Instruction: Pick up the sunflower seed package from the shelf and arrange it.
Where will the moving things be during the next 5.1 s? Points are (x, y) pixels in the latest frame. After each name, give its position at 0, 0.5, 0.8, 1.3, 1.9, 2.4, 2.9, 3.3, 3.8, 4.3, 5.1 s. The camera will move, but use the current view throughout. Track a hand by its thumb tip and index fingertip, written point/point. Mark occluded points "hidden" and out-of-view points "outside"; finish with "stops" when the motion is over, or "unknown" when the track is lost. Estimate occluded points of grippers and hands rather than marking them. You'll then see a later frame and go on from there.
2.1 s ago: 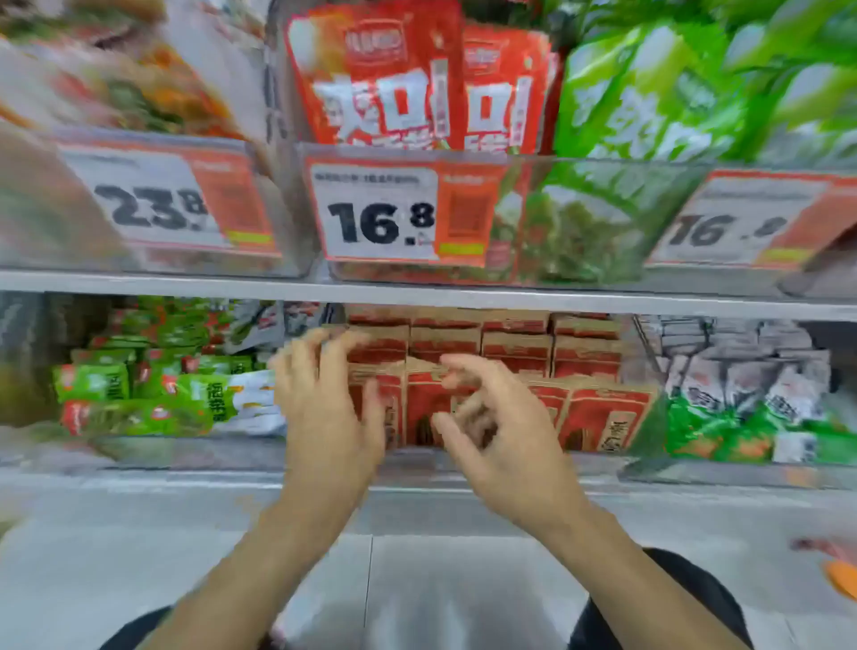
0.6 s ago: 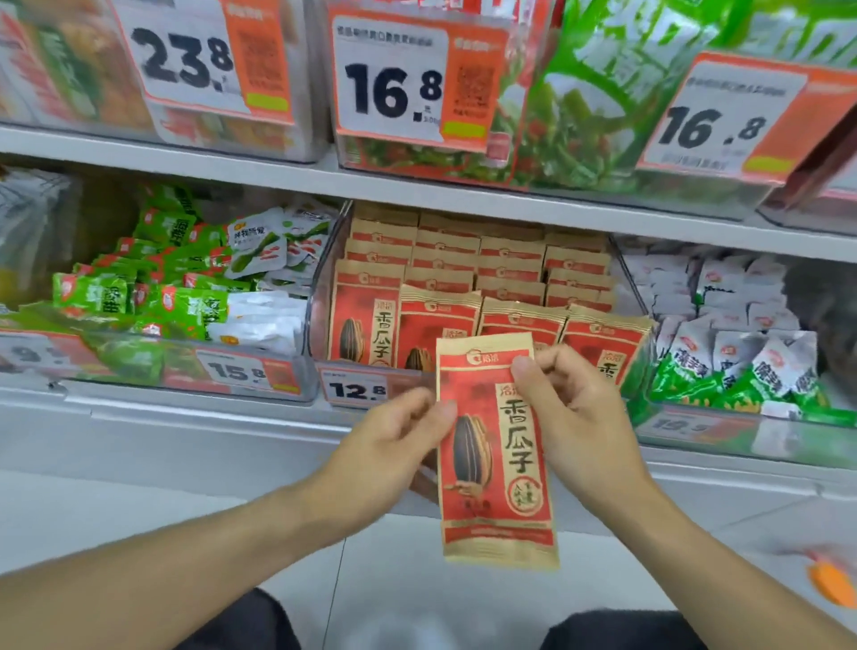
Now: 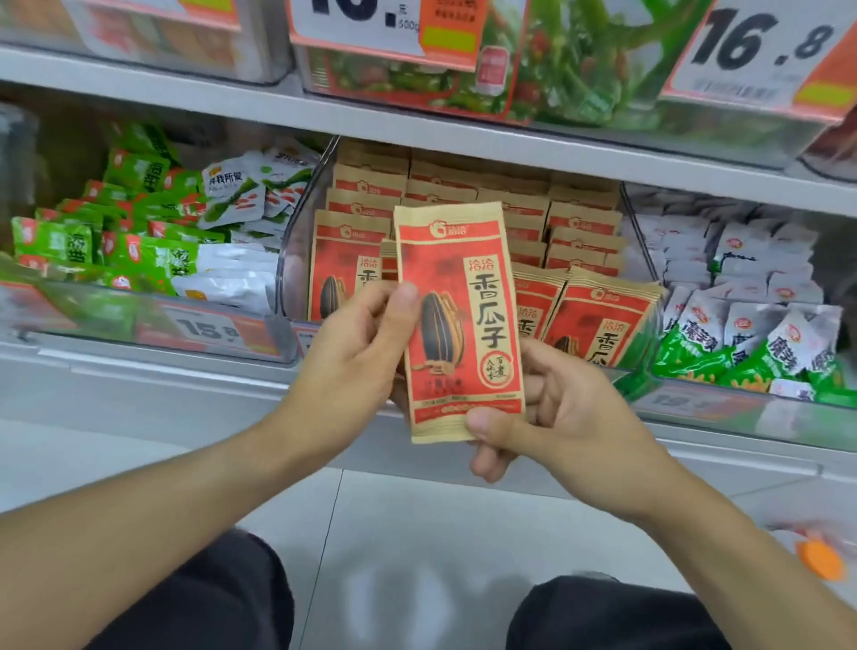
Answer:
red and tan sunflower seed packet: (459, 322) (464, 341) (472, 354) (494, 455) (445, 413) (465, 425) (459, 390) (457, 411) (433, 422) (447, 411) (448, 428)
left hand: (422, 297)/(431, 318) (438, 393)/(436, 340) (450, 412)/(448, 346) (485, 392)/(469, 417) (445, 353)/(450, 383) (480, 367)/(447, 404) (468, 444)/(431, 443) (457, 529)/(416, 501) (392, 516)/(394, 497) (404, 491)/(400, 490) (420, 473)/(388, 486)
right hand: (471, 419)/(466, 365) (497, 443)/(472, 390) (489, 422)/(511, 321) (476, 385)/(449, 364) (458, 350)/(454, 380) (479, 346)/(475, 385) (469, 310)/(471, 357) (487, 347)/(479, 383) (402, 535)/(439, 502) (432, 516)/(460, 475) (461, 432)/(454, 398)

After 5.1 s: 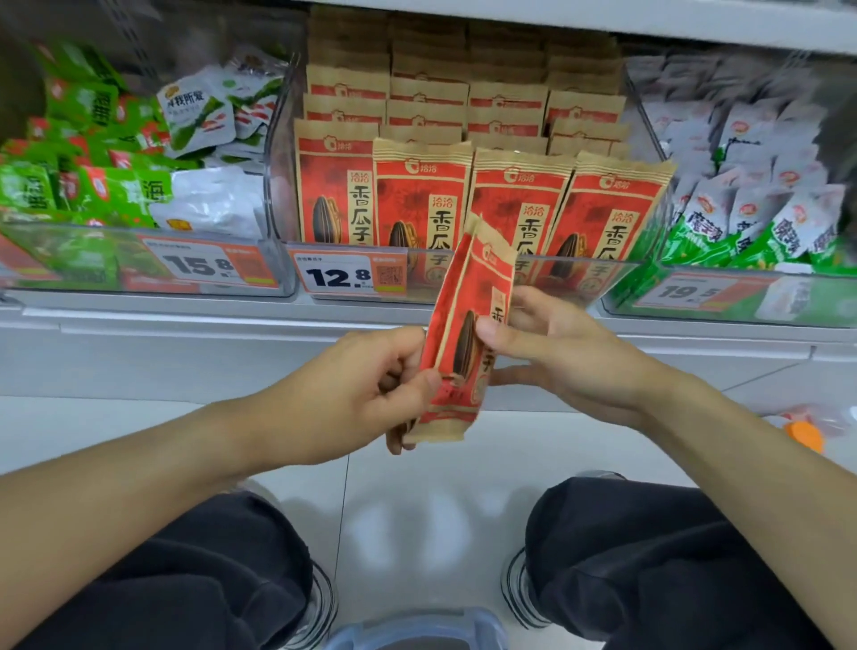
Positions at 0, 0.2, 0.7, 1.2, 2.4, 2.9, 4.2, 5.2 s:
red and tan sunflower seed packet: (465, 331) (462, 349) (459, 387) (442, 390) (460, 354) (449, 355) (418, 372) (426, 385)
left hand: (443, 373)/(412, 390) (413, 362)/(429, 303) (485, 357)/(487, 275) (466, 308)/(501, 287) (474, 343)/(441, 364) (438, 440)/(408, 436) (393, 303)/(417, 327) (440, 322)/(409, 250)
right hand: (479, 331)/(465, 307) (482, 323)/(482, 308) (484, 315)/(478, 311) (472, 335)/(462, 327) (443, 410)/(481, 358) (444, 454)/(471, 372) (460, 358)/(456, 354) (459, 331)/(446, 340)

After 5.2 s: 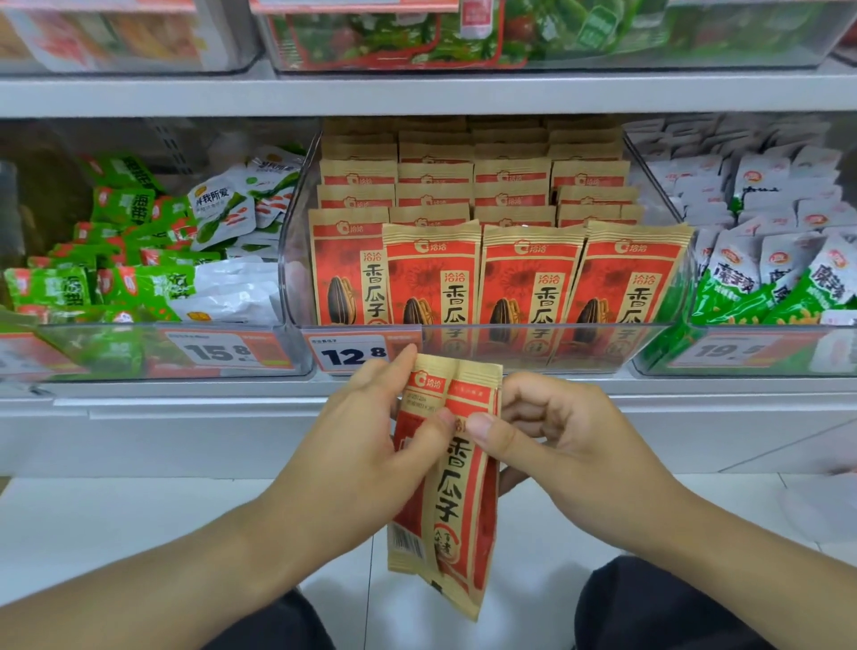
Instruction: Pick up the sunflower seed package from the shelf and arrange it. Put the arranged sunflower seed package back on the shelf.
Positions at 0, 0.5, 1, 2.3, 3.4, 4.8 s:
red and tan sunflower seed packet: (446, 480) (444, 488) (487, 439) (451, 455) (315, 271) (327, 308)
red and tan sunflower seed packet: (348, 272) (348, 272) (348, 272) (348, 272) hidden (331, 247)
left hand: (457, 409)/(422, 328) (432, 392)/(425, 345) (508, 511)/(460, 341) (465, 518)/(493, 393) (276, 278)/(301, 241) (262, 257)/(255, 225)
right hand: (478, 419)/(465, 427) (471, 413)/(462, 424) (517, 355)/(511, 383) (473, 449)/(466, 369) (357, 260)/(366, 229) (349, 213)/(351, 215)

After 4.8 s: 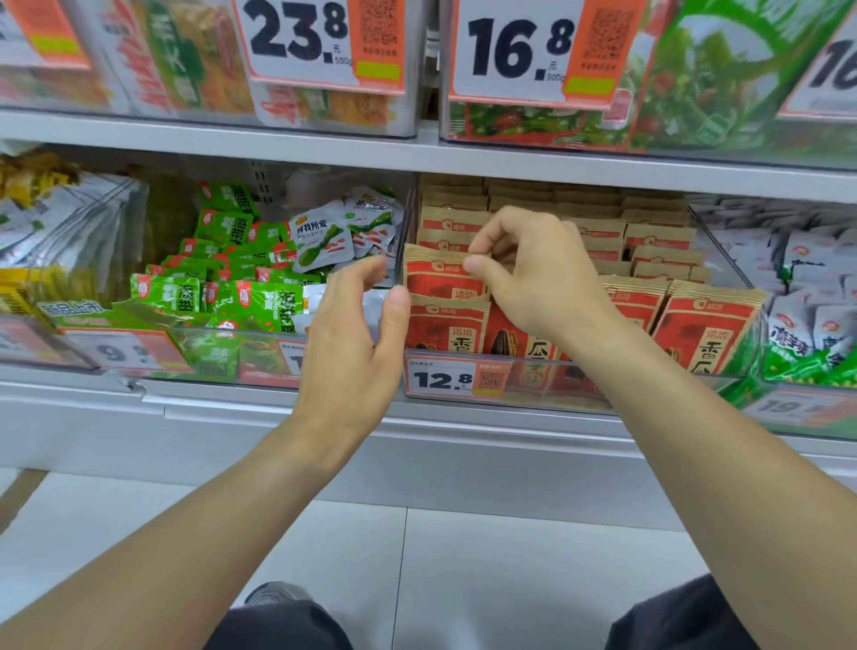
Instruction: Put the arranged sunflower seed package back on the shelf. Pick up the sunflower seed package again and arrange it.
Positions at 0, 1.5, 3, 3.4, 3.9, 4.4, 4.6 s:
red and tan sunflower seed packet: (445, 281) (538, 382) (617, 400) (627, 426) (622, 439) (633, 359) (626, 344)
left hand: (396, 285)/(385, 257) (496, 306)/(528, 356) (606, 356)/(575, 358) (584, 363)/(576, 400) (549, 341)/(560, 392) (639, 451)/(623, 471) (635, 433)/(621, 458)
right hand: (465, 254)/(471, 256) (585, 384)/(559, 355) (644, 414)/(591, 346) (624, 381)/(583, 396) (611, 397)/(583, 414) (658, 393)/(626, 351) (638, 462)/(625, 306)

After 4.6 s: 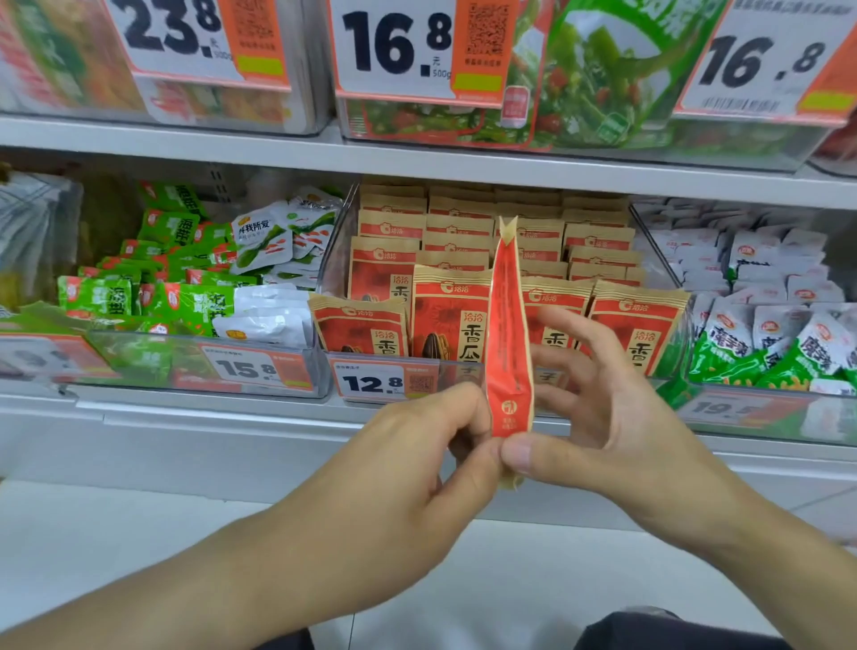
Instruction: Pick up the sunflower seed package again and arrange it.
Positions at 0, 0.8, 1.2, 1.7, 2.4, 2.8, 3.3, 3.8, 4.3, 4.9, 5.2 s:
red and tan sunflower seed packet: (509, 348) (512, 355) (516, 358) (520, 405) (497, 483) (484, 473) (466, 384) (507, 346) (501, 358) (504, 408) (500, 438)
left hand: (516, 440)/(498, 467) (502, 428)/(474, 445) (472, 429)/(446, 439) (469, 402)/(469, 411) (519, 402)/(557, 378) unknown
right hand: (516, 471)/(532, 308) (528, 460)/(536, 300) (543, 382)/(567, 309) (581, 358)/(561, 370) (535, 395)/(520, 413) (479, 412)/(497, 433) (481, 518)/(475, 387) (543, 444)/(524, 336) (518, 469)/(520, 358) (543, 413)/(563, 339) (540, 420)/(536, 399)

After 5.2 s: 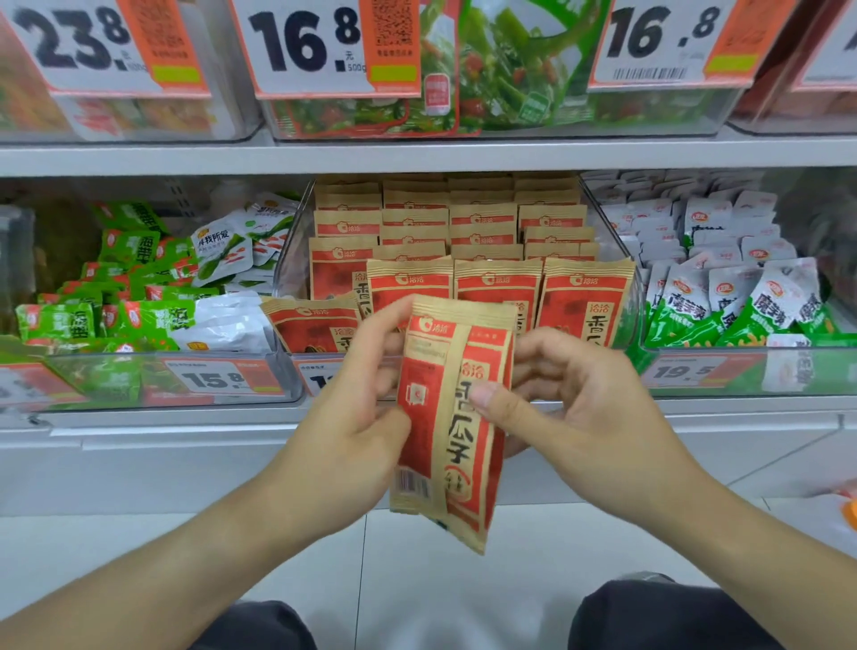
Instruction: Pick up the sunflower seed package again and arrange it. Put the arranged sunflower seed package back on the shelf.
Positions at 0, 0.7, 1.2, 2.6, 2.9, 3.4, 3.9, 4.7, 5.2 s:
red and tan sunflower seed packet: (453, 418) (450, 470) (485, 442) (489, 371) (495, 373) (452, 374) (401, 258) (325, 231) (307, 292)
left hand: (411, 407)/(427, 310) (461, 384)/(450, 328) (488, 420)/(462, 317) (490, 464)/(476, 311) (471, 466)/(488, 339) (480, 479)/(484, 427) (324, 317)/(299, 248) (292, 328)/(248, 262) (270, 288)/(265, 235)
right hand: (483, 396)/(483, 378) (477, 393)/(479, 427) (513, 355)/(515, 396) (499, 409)/(508, 372) (512, 398)/(512, 367) (509, 390)/(489, 344) (427, 273)/(440, 234) (355, 227)/(364, 193) (327, 266)/(335, 277)

